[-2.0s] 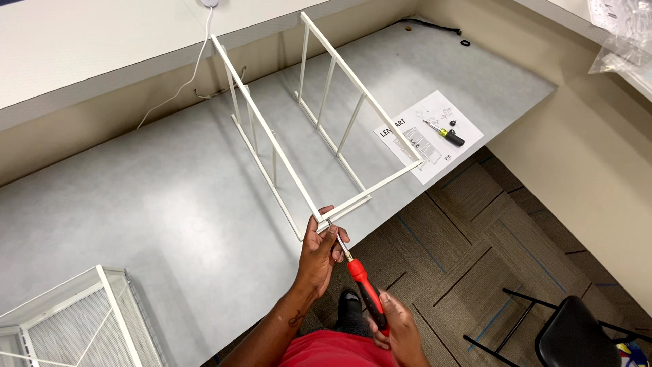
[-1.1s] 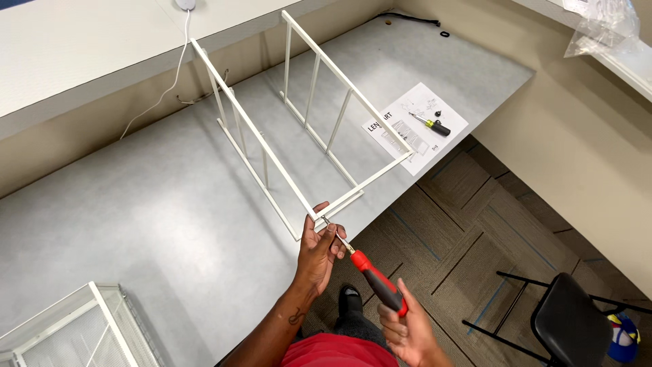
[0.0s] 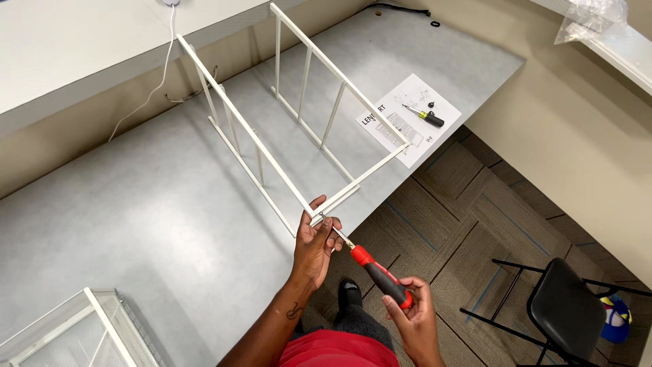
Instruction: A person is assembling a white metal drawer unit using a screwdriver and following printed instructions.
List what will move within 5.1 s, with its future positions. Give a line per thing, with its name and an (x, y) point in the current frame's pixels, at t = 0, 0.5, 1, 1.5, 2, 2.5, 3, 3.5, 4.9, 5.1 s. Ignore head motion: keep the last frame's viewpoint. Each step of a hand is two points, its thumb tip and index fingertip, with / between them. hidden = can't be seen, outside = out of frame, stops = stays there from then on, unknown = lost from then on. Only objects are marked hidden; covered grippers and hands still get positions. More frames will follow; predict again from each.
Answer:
left hand: (331, 218)/(325, 199) (330, 217)/(325, 198) (328, 217)/(323, 198) (326, 214)/(325, 198) (323, 209)/(325, 197) stops
right hand: (388, 298)/(396, 285) (394, 290)/(390, 274) (386, 294)/(394, 272) (389, 290)/(385, 271) (378, 289)/(381, 270) (375, 290)/(388, 267) (380, 284)/(383, 265) (374, 298)/(391, 275) (371, 293)/(387, 260) (377, 287)/(373, 267)

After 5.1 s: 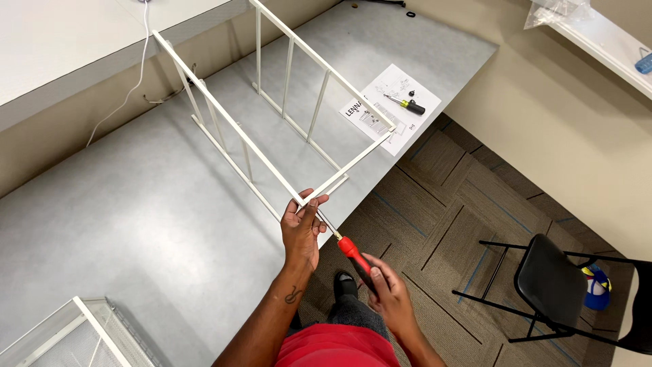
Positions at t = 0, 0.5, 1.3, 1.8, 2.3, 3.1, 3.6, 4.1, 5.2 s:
red and black screwdriver: (351, 252) (347, 254) (351, 252) (353, 273) (388, 233) (389, 158) (375, 104) (355, 104) (232, 225)
white ladder-shaped side frame: (230, 133) (230, 133) (230, 133) (230, 133) (230, 133) (230, 133) (224, 144) (217, 177) (227, 199)
white ladder-shaped side frame: (307, 89) (307, 89) (307, 89) (307, 89) (307, 89) (307, 89) (305, 90) (298, 92) (219, 153)
short white crossbar: (349, 166) (349, 166) (349, 166) (349, 166) (349, 166) (349, 166) (348, 182) (315, 222) (208, 293)
left hand: (315, 199)/(312, 193) (312, 203)/(307, 195) (312, 205)/(305, 196) (324, 227)/(331, 228) (360, 212)/(367, 212) (417, 177)/(424, 171) (340, 195)/(323, 205) (301, 243)/(289, 253) (231, 310)/(241, 309)
right hand: (372, 274)/(367, 255) (363, 283)/(357, 267) (361, 283)/(364, 256) (355, 294)/(356, 286) (376, 237)/(374, 239) (377, 164)/(379, 163) (365, 115)/(367, 119) (339, 133)/(352, 127) (233, 255)/(237, 247)

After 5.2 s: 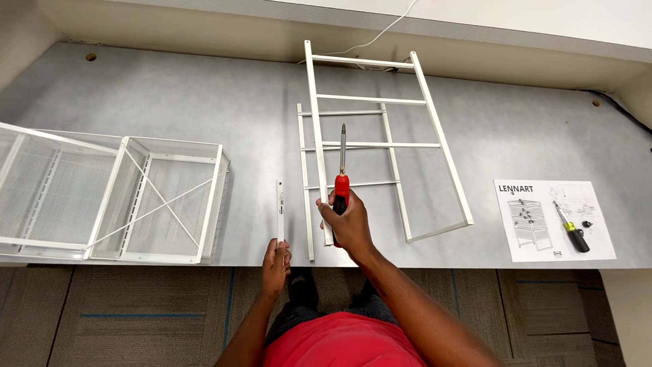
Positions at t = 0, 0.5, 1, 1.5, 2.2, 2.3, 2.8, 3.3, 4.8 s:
red and black screwdriver: (341, 187) (322, 182) (345, 191) (481, 239) (454, 206) (451, 203) (463, 201) (351, 239) (363, 225)
white ladder-shaped side frame: (377, 131) (372, 131) (372, 130) (372, 130) (366, 133) (366, 132) (365, 131) (362, 133) (363, 125)
short white crossbar: (280, 216) (266, 225) (259, 219) (264, 211) hidden hidden hidden hidden hidden
left hand: (282, 242)/(288, 248) (267, 249)/(272, 246) (256, 250)/(253, 237) (267, 228)/(266, 222) (298, 195)/(306, 196) (297, 195)/(304, 197) (297, 196)/(302, 204) (296, 197)/(299, 206) (290, 197)/(290, 209)
right hand: (323, 207)/(330, 204) (304, 198)/(311, 198) (327, 200)/(331, 206) (456, 235)/(452, 237) (436, 204)/(436, 206) (434, 203)/(434, 207) (448, 202)/(448, 207) (351, 255)/(354, 242) (444, 234)/(428, 235)

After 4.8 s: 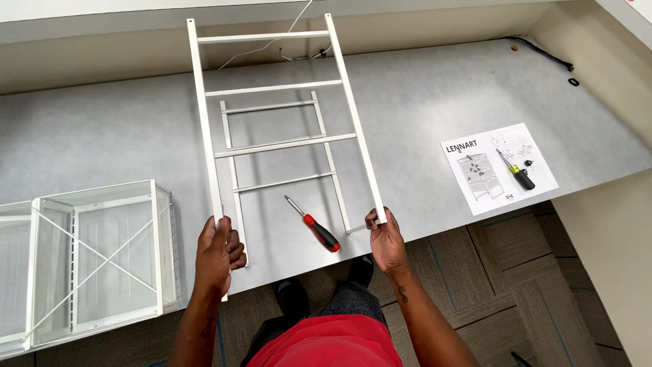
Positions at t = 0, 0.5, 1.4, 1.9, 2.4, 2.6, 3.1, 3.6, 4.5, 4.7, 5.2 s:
white ladder-shaped side frame: (282, 126) (279, 125) (296, 86) (344, 71) (361, 68) (373, 72) (476, 96) (479, 109) (418, 123) (392, 137) (364, 153)
short white crossbar: (360, 227) (361, 227) (416, 212) (445, 212) (501, 152) (501, 152) (501, 152) (411, 230) (377, 228) (365, 224) (333, 248)
left hand: (225, 221)/(228, 233) (220, 219)/(220, 231) (231, 210)/(239, 232) (317, 185)/(324, 205) (350, 176)/(355, 192) (377, 186)/(377, 196) (466, 217)/(453, 211) (377, 255)/(374, 242) (344, 271)/(344, 277) (340, 271)/(343, 276) (321, 295)/(325, 295)
right hand: (390, 212)/(375, 217) (387, 209)/(370, 210) (418, 194)/(396, 198) (367, 253)/(362, 239) (363, 228)/(363, 230) (403, 188)/(392, 193) (463, 162)/(453, 158) (501, 157)/(479, 151) (474, 145)/(460, 142) (449, 161)/(439, 156) (419, 181)/(419, 170)

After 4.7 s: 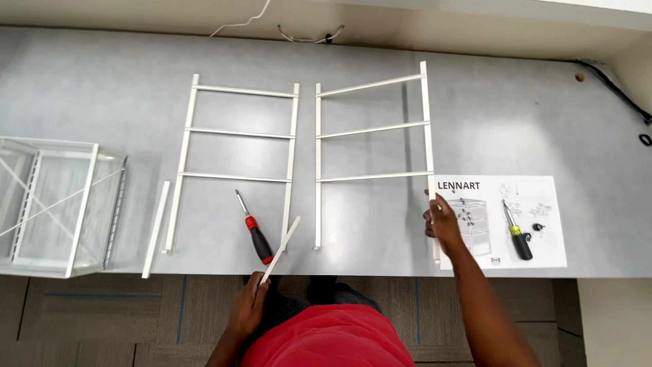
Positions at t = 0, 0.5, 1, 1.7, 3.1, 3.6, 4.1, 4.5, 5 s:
white ladder-shaped side frame: (374, 155) (350, 160) stops
short white crossbar: (156, 229) (156, 229) (156, 229) (170, 232) outside outside outside outside outside
short white crossbar: (280, 252) (236, 266) (153, 252) (146, 245) outside outside outside outside outside
left hand: (266, 282)/(270, 288) (237, 300)/(245, 300) (170, 277)/(165, 275) (185, 263)/(186, 266) outside outside outside outside outside
right hand: (430, 200)/(425, 190) (402, 208)/(408, 195) (386, 223)/(396, 209) (261, 303)/(264, 296) outside outside outside outside outside

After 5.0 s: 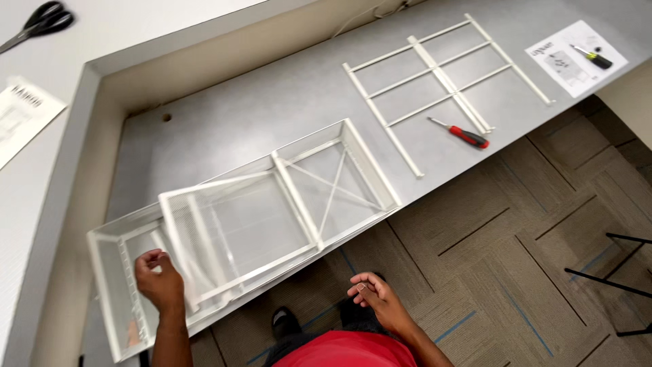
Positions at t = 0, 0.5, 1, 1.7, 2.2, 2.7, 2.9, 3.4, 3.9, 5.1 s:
red and black screwdriver: (459, 134) (459, 134) (459, 134) (459, 134) (446, 139) (478, 112) (480, 118) (491, 117) (463, 127) (397, 154)
white ladder-shaped side frame: (473, 69) (473, 69) (473, 69) (473, 69) (473, 69) (470, 68) (475, 72) (487, 64) (447, 66) (396, 93)
left hand: (161, 255)/(161, 253) (341, 177)/(342, 171) (428, 173)/(425, 171) (450, 155)/(441, 162) (444, 144)/(430, 154) (470, 127)/(467, 129) (475, 129)/(461, 133) (483, 131)/(481, 137) (454, 137)/(451, 143) (395, 161)/(385, 166)
right hand: (360, 283)/(351, 282) (441, 246)/(428, 245) (498, 239)/(483, 240) (502, 137)/(496, 141) (524, 98)/(519, 101) (515, 105)/(517, 101) (526, 105)/(526, 103) (542, 93)/(539, 98) (505, 92)/(500, 99) (459, 120)/(460, 117)

